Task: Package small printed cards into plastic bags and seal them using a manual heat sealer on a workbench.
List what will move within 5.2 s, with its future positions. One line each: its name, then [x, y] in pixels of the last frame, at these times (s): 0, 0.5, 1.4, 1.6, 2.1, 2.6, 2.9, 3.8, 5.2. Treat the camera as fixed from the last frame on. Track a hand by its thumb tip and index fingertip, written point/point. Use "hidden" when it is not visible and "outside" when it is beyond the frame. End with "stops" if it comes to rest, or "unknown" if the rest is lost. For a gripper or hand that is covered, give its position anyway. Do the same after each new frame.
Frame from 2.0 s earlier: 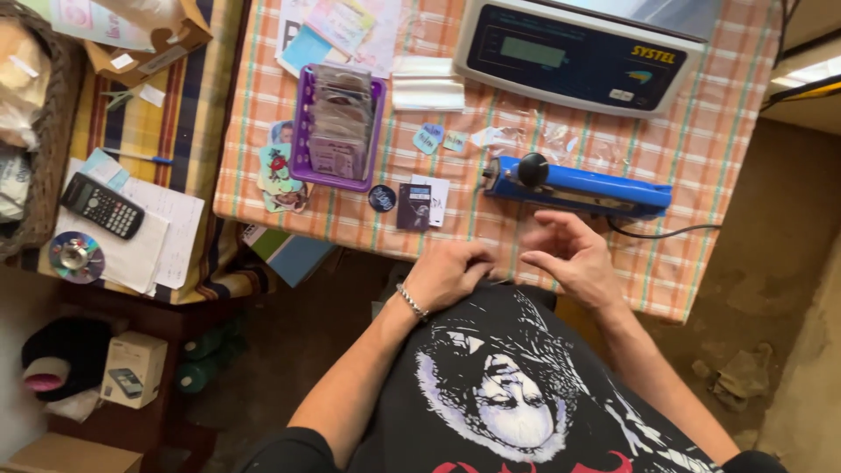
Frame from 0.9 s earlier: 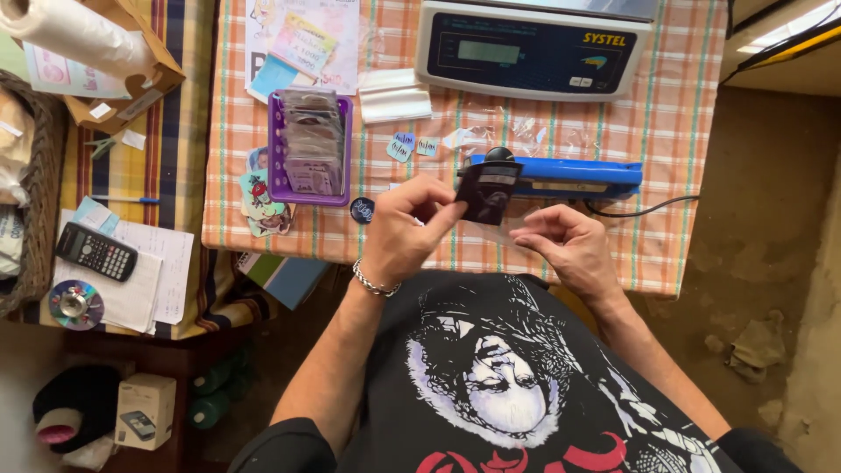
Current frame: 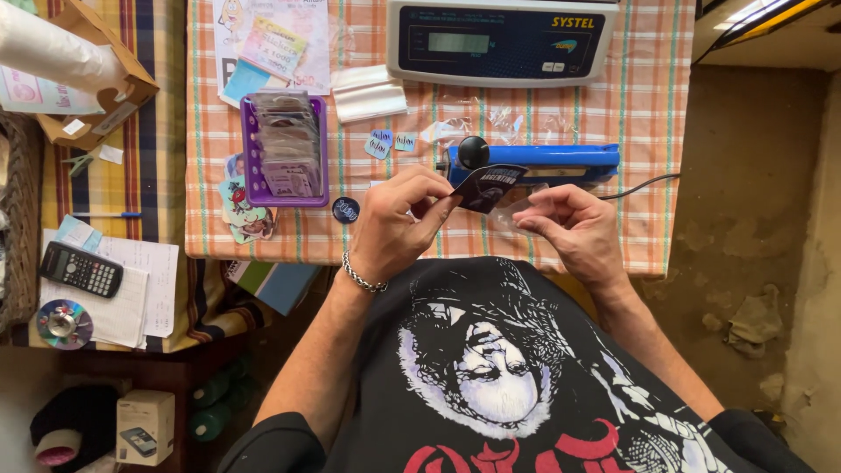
dark printed card: [488, 188] [490, 172] [521, 183] [520, 189] [510, 199] [513, 190] [510, 183] [540, 178] [518, 197]
small clear plastic bag: [510, 218] [533, 211] [554, 265] [549, 262] [537, 267] [539, 260] [528, 254] [527, 209] [519, 198]
left hand: [452, 194]/[452, 200] [468, 189]/[468, 195] [491, 190]/[487, 210] [504, 196]/[496, 214] [484, 165]/[489, 170] [470, 161]/[482, 162] [493, 186]/[489, 195] [510, 190]/[504, 201] [490, 194]/[494, 192]
right hand: [516, 221]/[528, 196] [563, 193]/[554, 172] [518, 199]/[517, 212] [508, 196]/[510, 214] [525, 210]/[526, 223] [526, 196]/[527, 213] [530, 190]/[528, 200] [547, 188]/[549, 183] [519, 159]/[509, 171]

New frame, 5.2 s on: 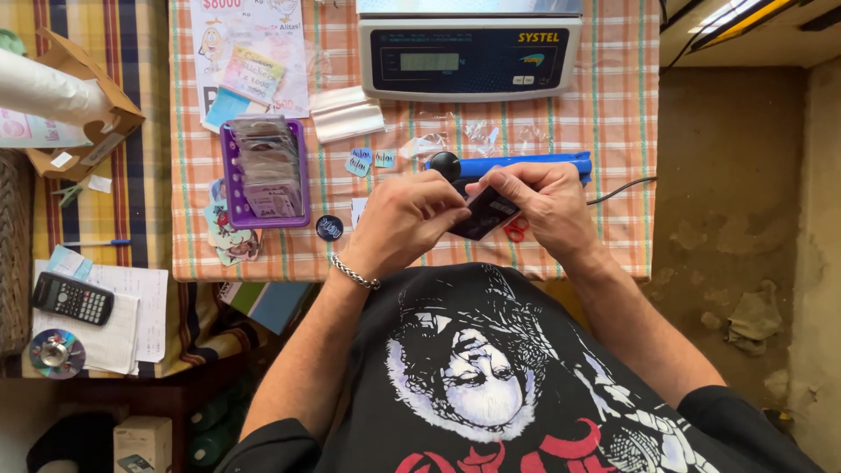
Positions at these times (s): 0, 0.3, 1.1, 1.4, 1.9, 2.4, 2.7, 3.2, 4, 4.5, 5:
dark printed card: [485, 213] [486, 210] [481, 209] [479, 211] [466, 195] [461, 193] [456, 189] [425, 227] [421, 219] [493, 206] [505, 205]
small clear plastic bag: [489, 213] [488, 208] [486, 210] [485, 213] [474, 199] [474, 197] [464, 187] [430, 218] [425, 214] [487, 201] [498, 201]
blue heat sealer with black knob: [513, 163] [513, 163] [513, 163] [513, 163] [513, 163] [513, 163] [513, 163] [513, 163] [483, 185] [503, 207] [506, 208]
left hand: [461, 210]/[464, 209] [457, 208]/[464, 200] [470, 215]/[462, 227] [478, 218]/[473, 226] [459, 204]/[457, 212] [446, 186]/[446, 185] [434, 178]/[434, 178] [403, 227]/[398, 228] [414, 234]/[417, 241] [485, 219]/[490, 228] [499, 216]/[504, 225]
right hand: [486, 175]/[479, 187] [516, 162]/[501, 174] [509, 195]/[505, 171] [502, 187]/[504, 172] [493, 213]/[488, 190] [498, 218]/[498, 213] [509, 196]/[505, 181] [452, 221]/[452, 216] [423, 175]/[394, 145] [457, 184]/[437, 178] [452, 185]/[439, 175]

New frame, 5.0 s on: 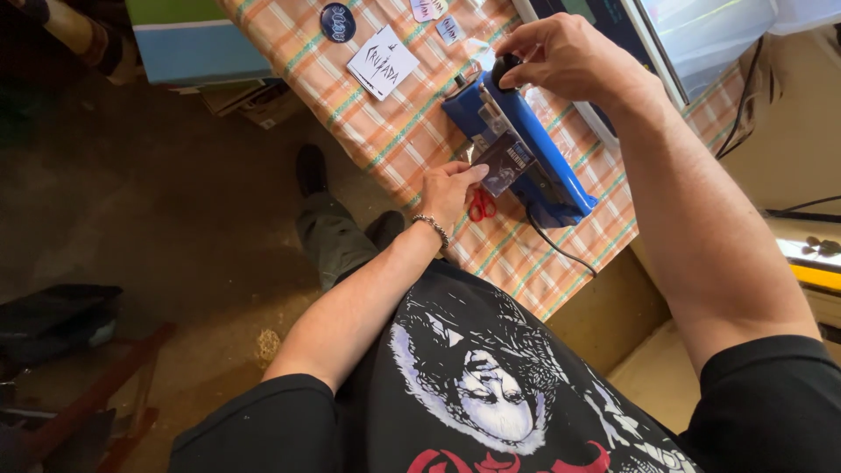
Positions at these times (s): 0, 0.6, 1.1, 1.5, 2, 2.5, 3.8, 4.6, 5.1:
dark printed card: [501, 163] [498, 164] [503, 164] [506, 165] [433, 203] [367, 196] [473, 198] [423, 145] [507, 155]
small clear plastic bag: [499, 154] [495, 157] [498, 157] [502, 159] [429, 202] [360, 194] [473, 196] [425, 143] [510, 152]
left hand: [486, 167]/[483, 179] [483, 169]/[477, 182] [486, 165]/[484, 174] [493, 177]/[491, 181] [421, 222]/[420, 227] [361, 219]/[363, 224] [461, 178]/[442, 150] [416, 157]/[405, 184] [498, 157]/[496, 170]
right hand: [502, 80]/[498, 62] [493, 81]/[491, 67] [498, 81]/[499, 67] [501, 81]/[501, 64] [502, 77]/[501, 57] [525, 114]/[518, 99] [489, 184]/[496, 167] [553, 80]/[569, 32] [538, 76]/[532, 56]

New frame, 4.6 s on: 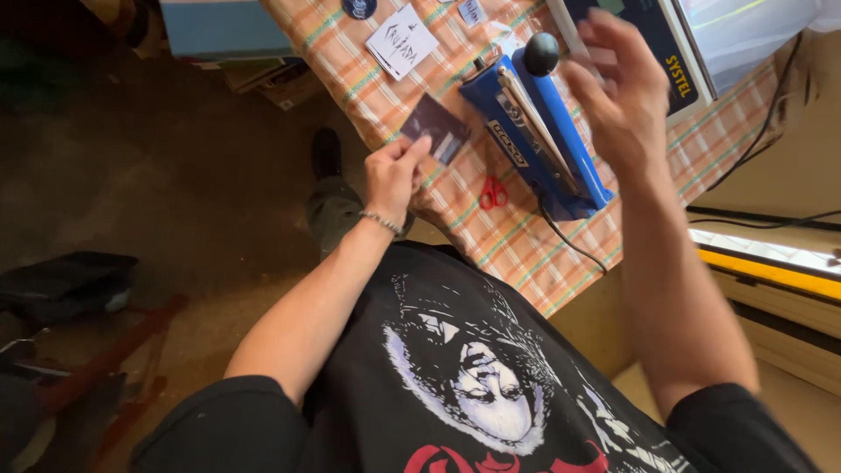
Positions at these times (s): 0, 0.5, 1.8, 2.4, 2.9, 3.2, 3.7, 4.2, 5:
dark printed card: [435, 129] [520, 145] [520, 147] [523, 145] [526, 154] [483, 183] [407, 178] [380, 186] [422, 184]
small clear plastic bag: [438, 127] [524, 142] [521, 146] [523, 145] [526, 154] [483, 183] [407, 178] [380, 186] [422, 184]
left hand: [428, 141]/[415, 168] [511, 146]/[508, 160] [511, 145]/[500, 166] [503, 136]/[502, 144] [502, 151]/[501, 161] [459, 192]/[462, 197] [381, 192]/[385, 200] [356, 202]/[360, 209] [395, 194]/[396, 200]
right hand: [569, 65]/[588, 17] [555, 62]/[550, 42] [517, 61]/[512, 51] [516, 61]/[518, 55] [522, 62]/[522, 51] [522, 61]/[525, 53] [579, 46]/[568, 35] [555, 103]/[548, 104] [584, 114]/[577, 92]

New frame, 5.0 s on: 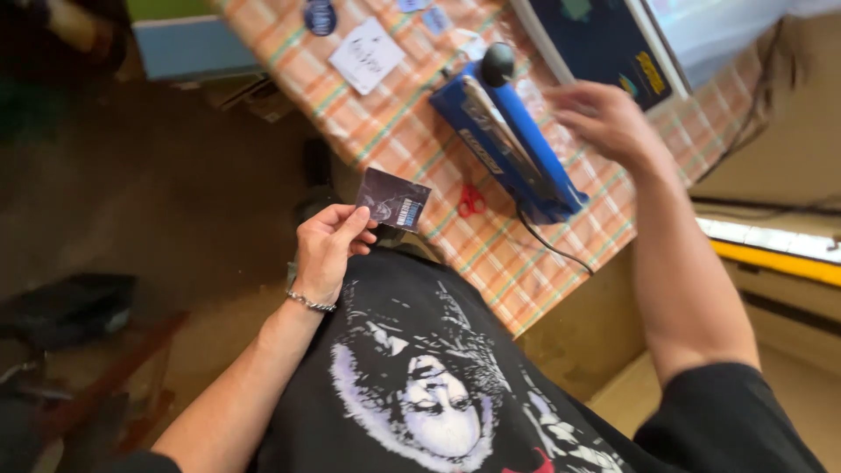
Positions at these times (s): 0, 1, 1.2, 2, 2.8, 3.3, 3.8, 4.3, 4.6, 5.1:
dark printed card: [393, 200] [365, 204] [362, 203] [357, 204] [361, 151] [346, 92] outside outside stops
small clear plastic bag: [393, 200] [365, 204] [362, 203] [357, 204] [361, 151] [346, 92] outside outside stops
left hand: [366, 211]/[368, 216] [340, 218]/[343, 223] [336, 218]/[341, 222] [332, 221]/[336, 225] [331, 160]/[333, 167] [306, 91]/[306, 99] outside [326, 185]/[387, 133] [300, 84]/[308, 81] [446, 29]/[462, 19]
right hand: [555, 118]/[547, 96] [498, 107]/[490, 104] [502, 96]/[506, 100] [579, 83]/[585, 84] [600, 176]/[593, 189] [488, 76]/[483, 71] [396, 192]/[399, 194] [339, 139]/[334, 124] [556, 261]/[651, 270] [400, 350]/[391, 343]

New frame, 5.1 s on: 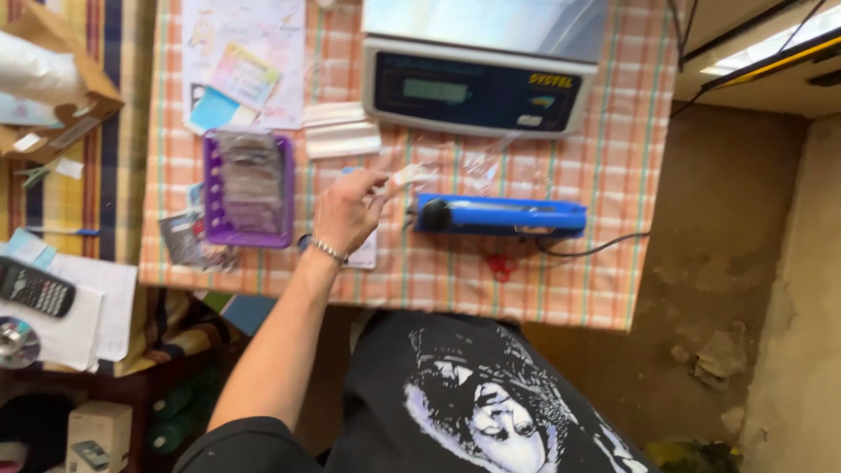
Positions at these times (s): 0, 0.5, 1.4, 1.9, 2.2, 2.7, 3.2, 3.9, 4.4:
crumpled whitish plastic scrap: [410, 175] hidden hidden [439, 149] [428, 167] [429, 154] [431, 149] [435, 156] hidden
left hand: [385, 196]/[389, 181] [427, 164]/[433, 156] [468, 166]/[468, 165] [427, 149]/[427, 158] [421, 195]/[418, 171] [423, 170]/[420, 152] [397, 162]/[395, 143] [422, 161]/[423, 146] [315, 191]/[310, 186]
right hand: [544, 403]/[534, 400] [598, 355]/[593, 348] [537, 183]/[535, 182] [522, 175]/[505, 162] [480, 194]/[477, 175] [539, 168]/[535, 166] [638, 174]/[629, 170] [560, 154]/[555, 156] [664, 230]/[657, 242]

